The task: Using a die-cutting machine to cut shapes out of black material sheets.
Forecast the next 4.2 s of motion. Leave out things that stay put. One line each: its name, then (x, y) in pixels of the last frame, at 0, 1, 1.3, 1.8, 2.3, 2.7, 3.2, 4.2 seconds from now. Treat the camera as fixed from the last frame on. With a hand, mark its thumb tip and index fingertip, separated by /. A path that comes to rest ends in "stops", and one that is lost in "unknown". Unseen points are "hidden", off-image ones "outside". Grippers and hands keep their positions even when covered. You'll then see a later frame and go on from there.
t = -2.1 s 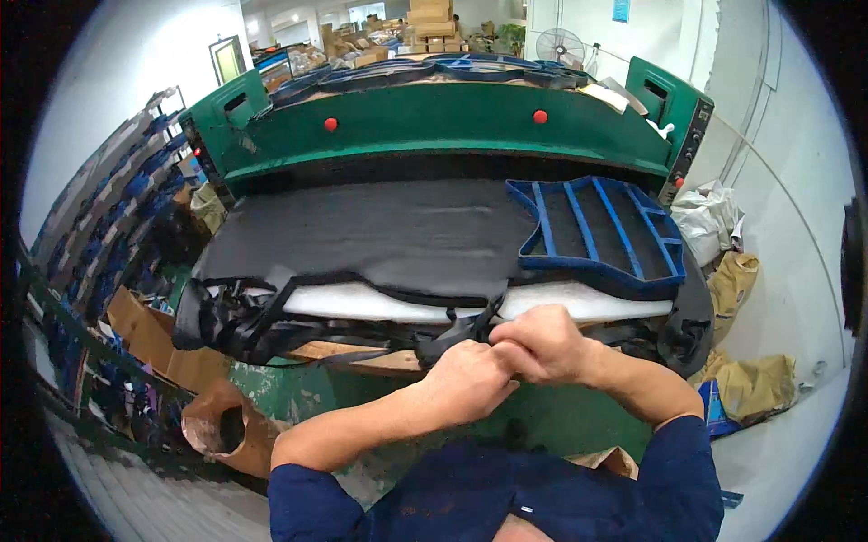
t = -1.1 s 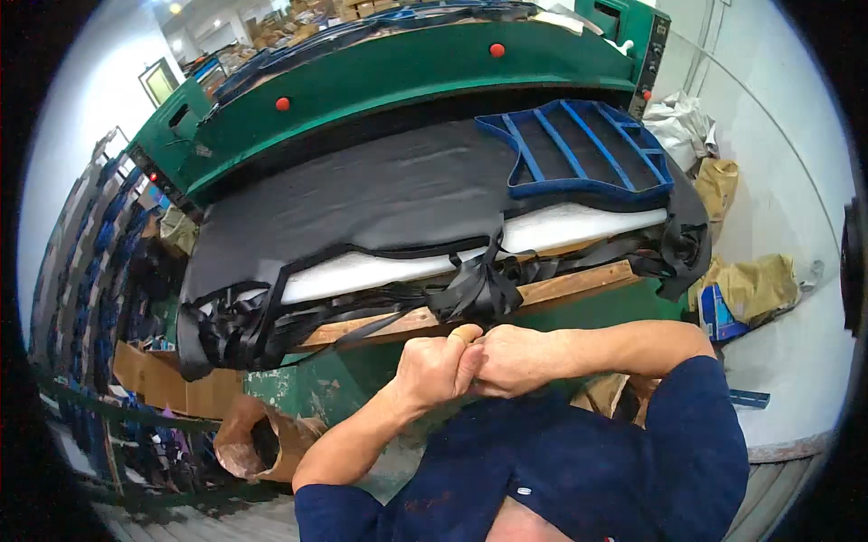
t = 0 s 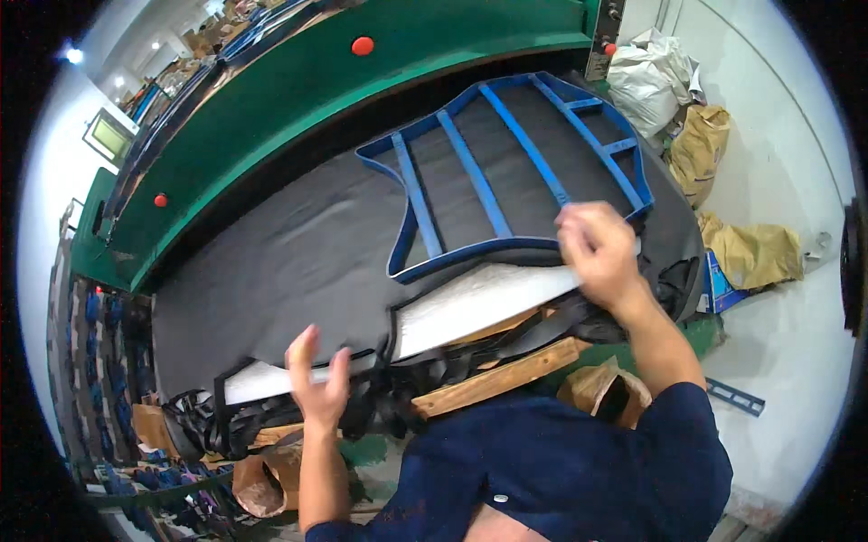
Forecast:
sliding cutting table with white board and wooden handle: (414, 339) (414, 339) (414, 339) (414, 339) (394, 363) (365, 335) (342, 234) (330, 240)
left hand: (338, 352)/(307, 329) (391, 282)/(378, 266) (392, 278)/(378, 255) (302, 413)/(294, 404) (299, 410)/(297, 401) (303, 386)/(300, 381) (283, 286)/(283, 291) (252, 283)/(252, 284)
right hand: (562, 241)/(566, 226) (615, 188)/(614, 170) (620, 182)/(625, 158) (510, 356)/(512, 350) (510, 336)/(509, 340) (515, 310)/(512, 311) (455, 199)/(455, 204) (450, 207)/(449, 200)

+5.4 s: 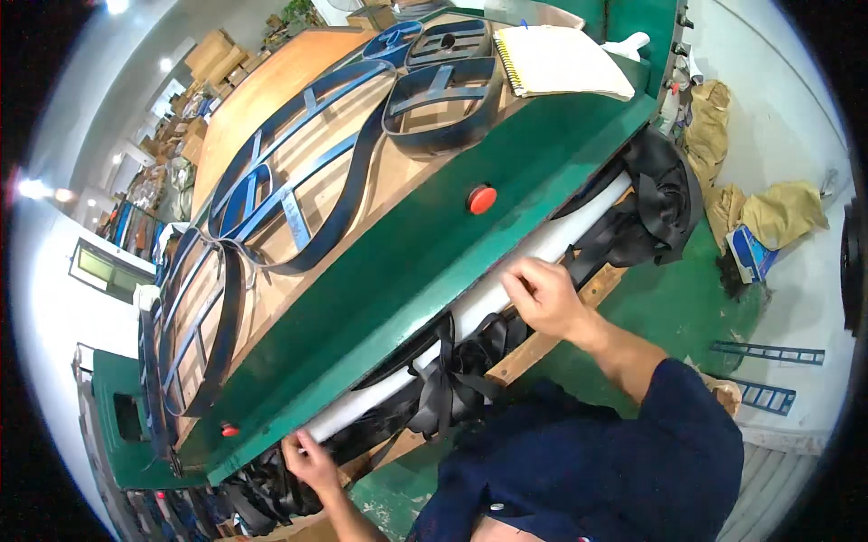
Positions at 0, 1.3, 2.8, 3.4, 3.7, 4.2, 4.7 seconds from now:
sliding cutting table with white board and wooden handle: (441, 350) (413, 365) (483, 414) (495, 419) (502, 422) stops
stack of black material sheets: (407, 352) (407, 352) (407, 352) (407, 352) (410, 357) (403, 363) (430, 356)
left hand: (299, 432)/(304, 436) (372, 430)/(374, 437) (461, 515)/(451, 515) (338, 450)/(317, 434) (286, 419)/(266, 405) (266, 431)/(249, 421) (269, 439)/(252, 429)
right hand: (505, 277)/(512, 280) (510, 313)/(518, 312) (590, 406)/(603, 411) (596, 414)/(602, 418) (633, 286)/(656, 211) (393, 282)/(401, 237) (416, 310)/(418, 268)

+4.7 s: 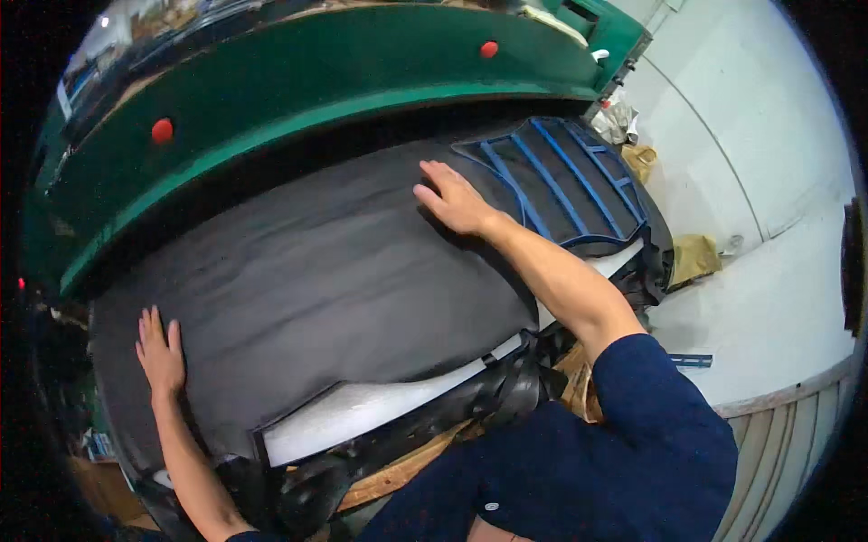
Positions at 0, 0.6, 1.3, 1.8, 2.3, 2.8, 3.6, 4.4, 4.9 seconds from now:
blue metal cutting die with crossbars: (563, 180) (563, 194) (592, 195) (612, 195) (577, 193) (581, 184) (396, 298) (398, 273) (400, 273)
stack of black material sheets: (373, 278) (340, 254) stops
left hand: (172, 322)/(152, 306) (426, 315)/(416, 294) (532, 277)/(526, 269) (545, 268)/(540, 265) (563, 234)/(540, 219) (539, 235)/(521, 215) (281, 370)/(243, 337) (252, 373)/(223, 347) (248, 379)/(217, 354)
right hand: (423, 193)/(431, 164) (608, 231)/(613, 222) (597, 228)/(601, 228) (609, 224)/(609, 224) (599, 178)/(598, 157) (614, 166)/(617, 156) (463, 231)/(471, 215) (449, 261)/(449, 239) (457, 268)/(455, 246)

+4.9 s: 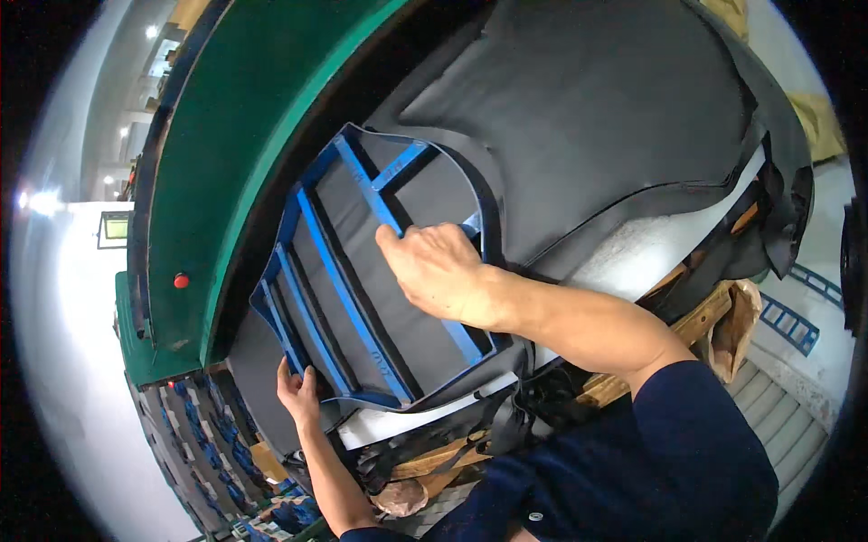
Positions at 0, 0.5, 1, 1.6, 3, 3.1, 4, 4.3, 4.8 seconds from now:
blue metal cutting die with crossbars: (373, 271) (375, 268) (374, 271) (377, 275) (378, 272) (377, 271) (384, 292) stops
right hand: (408, 263)/(397, 241) (412, 268)/(401, 246) (417, 282)/(396, 245) (412, 257)/(409, 231) (418, 259)/(424, 240) (416, 257)/(424, 239) (425, 247)/(433, 232) stops

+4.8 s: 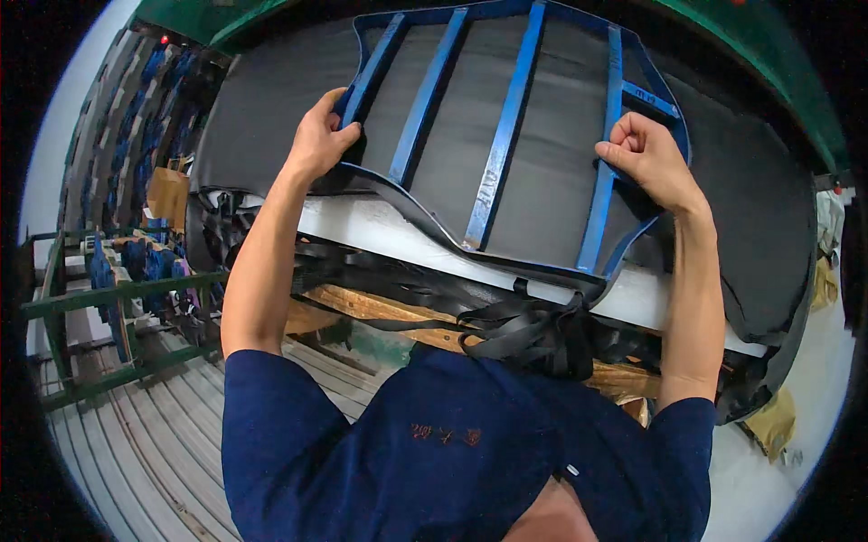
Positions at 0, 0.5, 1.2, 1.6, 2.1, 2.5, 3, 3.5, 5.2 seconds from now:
left hand: (355, 128)/(345, 94) (357, 128)/(345, 95) (355, 128)/(343, 97) (354, 128)/(342, 96) (353, 127)/(341, 95) (352, 126)/(342, 94) (354, 124)/(341, 91) (354, 127)/(341, 94) (325, 125)/(314, 121)
right hand: (599, 148)/(615, 150) (600, 151)/(616, 150) (596, 149)/(625, 145) (595, 147)/(622, 146) (591, 143)/(617, 146) (588, 142)/(612, 144) (592, 141)/(613, 143) (593, 143)/(616, 148) (635, 214)/(667, 188)

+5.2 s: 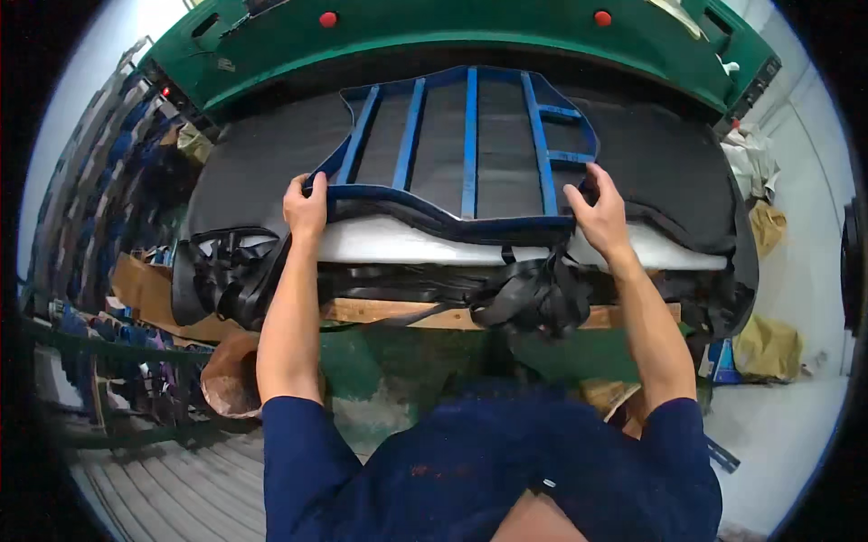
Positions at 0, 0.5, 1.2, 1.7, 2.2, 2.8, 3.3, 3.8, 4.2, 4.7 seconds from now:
sliding cutting table with white board and wooden handle: (461, 264) (461, 264) (445, 260) (443, 292) (438, 210) (443, 131) (459, 130) (452, 114) stops
left hand: (319, 174)/(305, 176) (323, 174)/(312, 174) (354, 288)/(343, 272) (368, 323)/(368, 312) (368, 247)/(370, 240) (378, 156)/(378, 156) (380, 152)/(378, 153) (317, 55)/(316, 62) (323, 59)/(322, 65) (323, 63)/(321, 70)
right hand: (570, 187)/(588, 166) (572, 182)/(584, 164) (615, 301)/(618, 289) (614, 317)/(609, 317) (604, 246)/(598, 248) (564, 155)/(566, 162) (560, 152)/(562, 153) (620, 55)/(618, 67) (626, 61)/(624, 74) unknown

